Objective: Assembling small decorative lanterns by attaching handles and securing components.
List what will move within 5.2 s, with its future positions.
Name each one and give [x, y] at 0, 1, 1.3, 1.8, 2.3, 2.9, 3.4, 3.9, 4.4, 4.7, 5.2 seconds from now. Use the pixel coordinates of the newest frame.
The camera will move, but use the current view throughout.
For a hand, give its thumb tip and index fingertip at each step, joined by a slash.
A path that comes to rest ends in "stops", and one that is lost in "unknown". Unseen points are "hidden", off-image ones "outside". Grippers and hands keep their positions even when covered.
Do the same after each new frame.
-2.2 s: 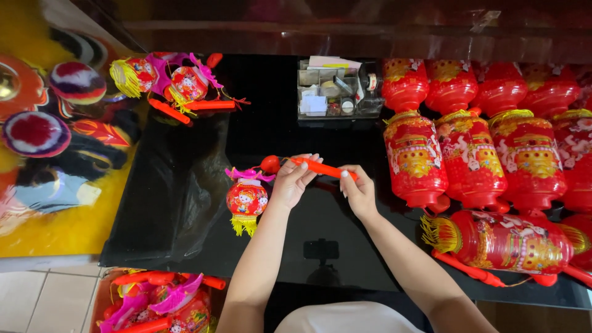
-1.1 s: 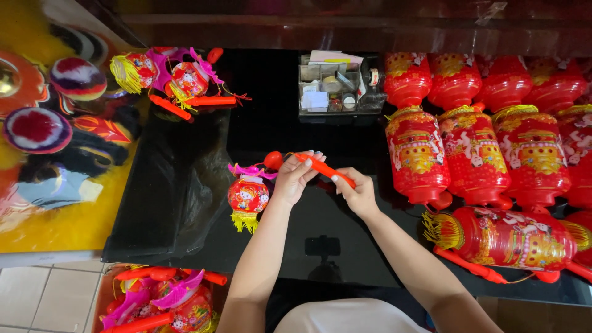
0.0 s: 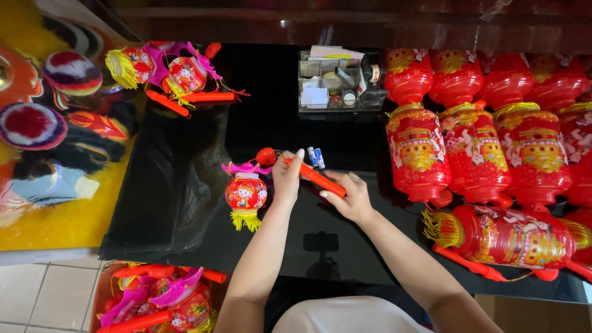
small round red lantern with pink top and yellow tassel: [246, 192] [245, 193] [246, 193] [242, 189] [248, 183] [252, 177] [255, 175] stops
red plastic tube handle: [320, 179] [323, 161] [302, 166] [294, 166] [312, 167] [319, 170] [321, 172] [323, 170] [315, 166] [317, 167] [318, 170]
blue and white battery: [312, 156] [312, 156] [312, 156] hidden hidden [353, 139] [352, 139] hidden hidden hidden hidden
blue and white battery: [319, 158] [319, 158] [319, 158] hidden hidden [347, 149] [349, 151] [347, 146] [346, 142] [342, 143] [336, 144]
left hand: [302, 152]/[299, 162] [301, 148]/[303, 153] [290, 145]/[296, 150] [288, 142]/[295, 148] [321, 145]/[317, 152] [328, 151]/[330, 150] [330, 155]/[332, 156] [333, 152]/[337, 149] [319, 146]/[325, 145] [322, 148]/[326, 149] [327, 150]/[327, 152]
right hand: [320, 192]/[326, 174] [330, 180]/[335, 174] [319, 178]/[325, 165] [321, 150]/[328, 131] [326, 146]/[333, 141] [356, 125]/[347, 124] [356, 126]/[348, 125] [333, 140]/[340, 136] [358, 123]/[340, 129] [340, 137]/[339, 135] [332, 147]/[331, 138]

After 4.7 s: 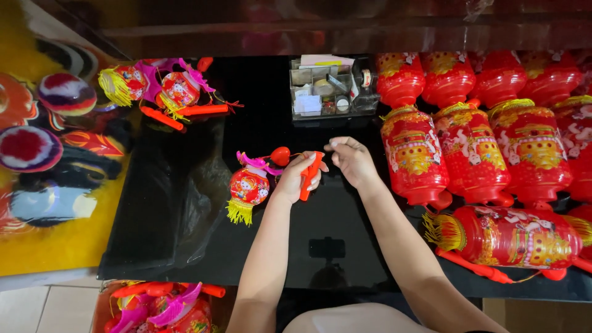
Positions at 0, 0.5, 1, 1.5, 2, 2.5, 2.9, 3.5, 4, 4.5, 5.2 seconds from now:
small round red lantern with pink top and yellow tassel: [249, 185] [249, 185] [249, 185] [241, 189] [234, 193] [235, 196] [236, 195] [236, 193] [239, 192] [241, 187] [242, 183]
red plastic tube handle: [311, 176] [312, 178] [313, 179] [302, 157] [297, 166] [303, 162] [308, 159] [311, 157] [311, 163] [321, 173] [319, 171]
left hand: [315, 156]/[319, 157] [320, 159]/[320, 160] [321, 160]/[320, 160] [294, 145]/[296, 138] [265, 145]/[272, 152] [278, 142]/[277, 132] [290, 145]/[287, 135] [300, 149]/[296, 136] [300, 149]/[300, 138] [303, 154]/[304, 140] [302, 153]/[307, 138]
right hand: [333, 145]/[332, 142] [326, 155]/[323, 146] [328, 147]/[321, 133] [300, 171]/[305, 148] [297, 174]/[292, 159] [302, 168]/[299, 156] [310, 162]/[305, 155] [318, 155]/[310, 158] [310, 164]/[308, 159] [316, 159]/[307, 165] [315, 156]/[305, 163]

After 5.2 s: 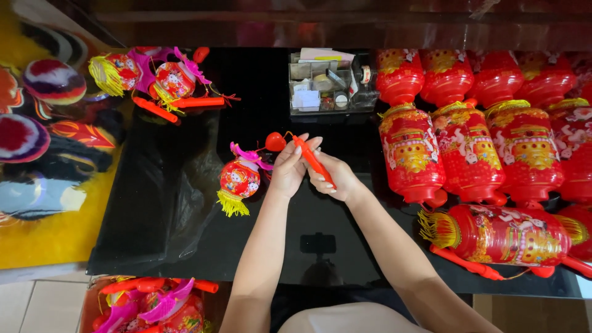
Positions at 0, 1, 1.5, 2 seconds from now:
small round red lantern with pink top and yellow tassel: [240, 178] [240, 176] [239, 176] [250, 170]
red plastic tube handle: [318, 166] [312, 158] [313, 157] [324, 151]
left hand: [302, 148]/[306, 133] [303, 148]/[302, 140] [307, 148]/[303, 143] [335, 178]/[323, 146]
right hand: [314, 151]/[304, 159] [309, 158]/[302, 160] [308, 157]/[306, 169] [323, 147]/[318, 156]

